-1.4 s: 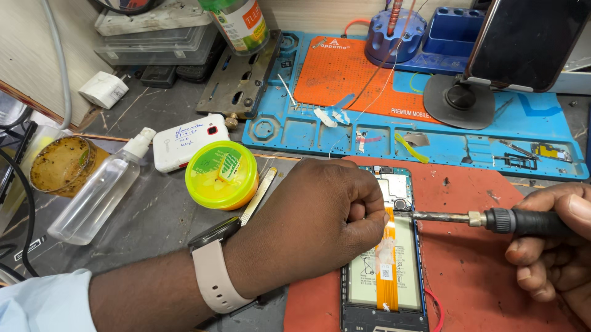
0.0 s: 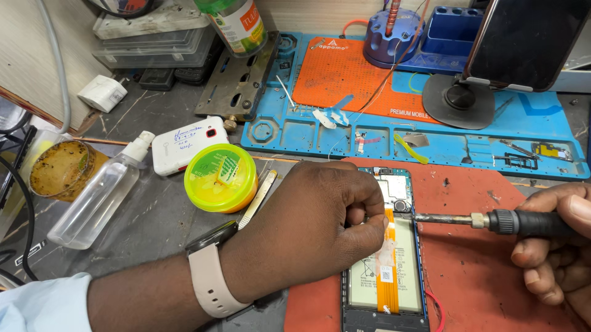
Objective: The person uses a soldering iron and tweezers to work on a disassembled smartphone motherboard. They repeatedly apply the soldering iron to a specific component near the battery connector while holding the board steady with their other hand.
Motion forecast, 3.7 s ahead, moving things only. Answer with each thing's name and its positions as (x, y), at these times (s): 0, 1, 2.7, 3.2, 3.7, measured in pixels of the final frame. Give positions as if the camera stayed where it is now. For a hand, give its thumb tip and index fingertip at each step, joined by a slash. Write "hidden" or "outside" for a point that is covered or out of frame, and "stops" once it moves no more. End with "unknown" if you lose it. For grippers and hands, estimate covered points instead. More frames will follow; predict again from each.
soldering iron with black handle: (506, 222) (542, 204) (523, 203) (532, 203) (532, 204)
right hand: (582, 205)/(545, 224) (565, 236)/(566, 227) (586, 194)/(556, 204) (563, 204)/(550, 217) (554, 204)/(548, 218)

